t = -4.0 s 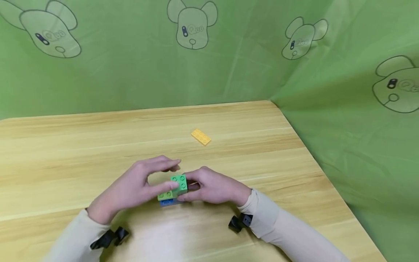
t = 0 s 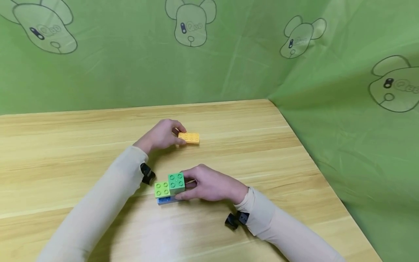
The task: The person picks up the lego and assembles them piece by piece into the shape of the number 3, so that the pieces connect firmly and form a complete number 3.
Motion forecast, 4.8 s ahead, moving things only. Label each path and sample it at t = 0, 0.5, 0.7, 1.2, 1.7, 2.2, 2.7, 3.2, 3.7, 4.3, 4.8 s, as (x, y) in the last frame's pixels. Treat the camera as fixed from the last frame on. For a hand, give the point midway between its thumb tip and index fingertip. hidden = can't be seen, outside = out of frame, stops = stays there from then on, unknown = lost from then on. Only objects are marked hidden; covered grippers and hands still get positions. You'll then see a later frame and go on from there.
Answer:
flat yellow lego plate: (189, 138) (180, 140) (176, 140) (168, 141) (165, 143) (163, 146) (159, 145) (155, 145) (153, 147) stops
left hand: (196, 138) (188, 138) (183, 139) (176, 141) (173, 143) (170, 145) (167, 145) (162, 145) (160, 147) stops

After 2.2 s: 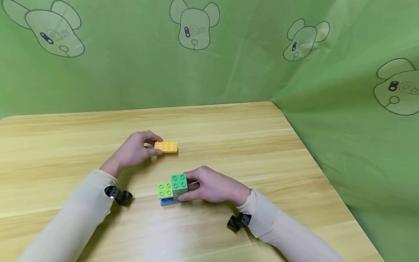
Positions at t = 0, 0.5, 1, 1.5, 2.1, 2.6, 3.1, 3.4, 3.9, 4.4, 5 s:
flat yellow lego plate: (166, 147) (162, 147) (158, 146) (157, 148) (158, 149) (158, 150) (157, 151) (158, 151) (157, 153) (156, 157) (157, 160)
left hand: (173, 146) (170, 147) (165, 147) (163, 149) (165, 150) (165, 150) (163, 151) (164, 152) (164, 154) (163, 158) (163, 161)

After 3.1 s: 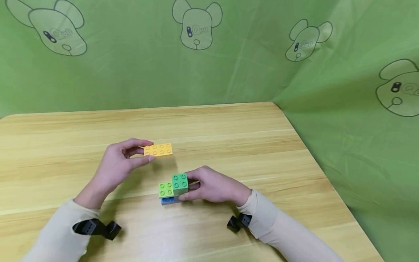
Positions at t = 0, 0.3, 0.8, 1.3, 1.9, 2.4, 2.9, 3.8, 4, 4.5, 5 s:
flat yellow lego plate: (158, 150) (159, 151) (159, 153) (158, 156) (158, 160) (161, 163) (162, 167) (167, 175) (168, 177) (171, 179) (172, 179)
left hand: (165, 151) (166, 152) (165, 154) (165, 157) (164, 160) (167, 163) (167, 169) (173, 177) (174, 178) (178, 181) (180, 181)

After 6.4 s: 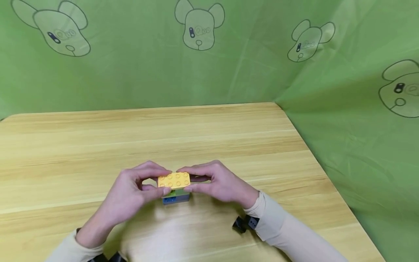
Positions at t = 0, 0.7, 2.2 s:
flat yellow lego plate: (174, 180) (174, 180) (174, 141)
green and blue lego stack: (175, 195) (175, 196) (180, 171)
left hand: (182, 182) (182, 180) (176, 162)
right hand: (192, 180) (191, 180) (195, 142)

